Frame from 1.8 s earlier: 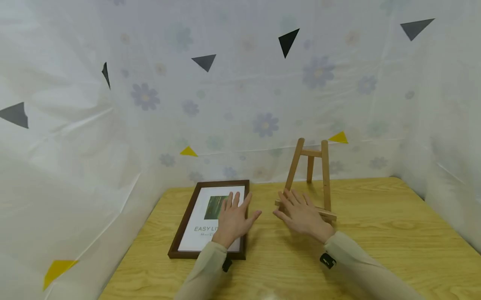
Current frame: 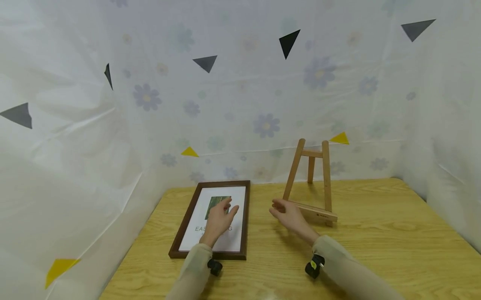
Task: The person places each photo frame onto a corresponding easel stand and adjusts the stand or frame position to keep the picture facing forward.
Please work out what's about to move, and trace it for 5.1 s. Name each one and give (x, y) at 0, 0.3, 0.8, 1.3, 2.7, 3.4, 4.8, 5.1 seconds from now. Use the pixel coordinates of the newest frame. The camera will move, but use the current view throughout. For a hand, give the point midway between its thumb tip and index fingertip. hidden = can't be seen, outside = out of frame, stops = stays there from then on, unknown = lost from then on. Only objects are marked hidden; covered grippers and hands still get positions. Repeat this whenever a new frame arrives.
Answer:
brown wooden photo frame: (213, 217) (213, 217) (213, 217) (213, 217) (215, 216) (216, 215) (221, 204) (222, 200)
left hand: (237, 202) (230, 204) (219, 206) (199, 210) (183, 226) (185, 229) (187, 225) (189, 222)
right hand: (273, 205) (272, 208) (267, 214) (260, 219) (253, 222) (251, 228) (257, 221) (260, 217)

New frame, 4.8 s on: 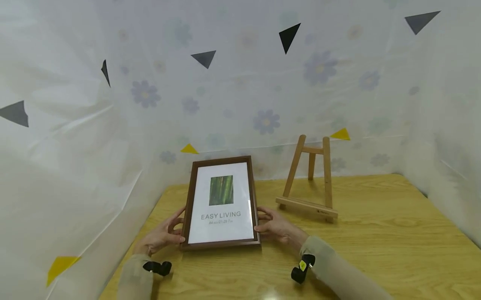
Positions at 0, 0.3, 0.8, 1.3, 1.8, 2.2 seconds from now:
brown wooden photo frame: (221, 202) (222, 197) (227, 190) (234, 183) (239, 179) (243, 173)
left hand: (187, 223) (189, 220) (196, 221) (204, 215) (209, 211) (214, 205)
right hand: (257, 218) (260, 214) (265, 211) (274, 205) (279, 204) (285, 200)

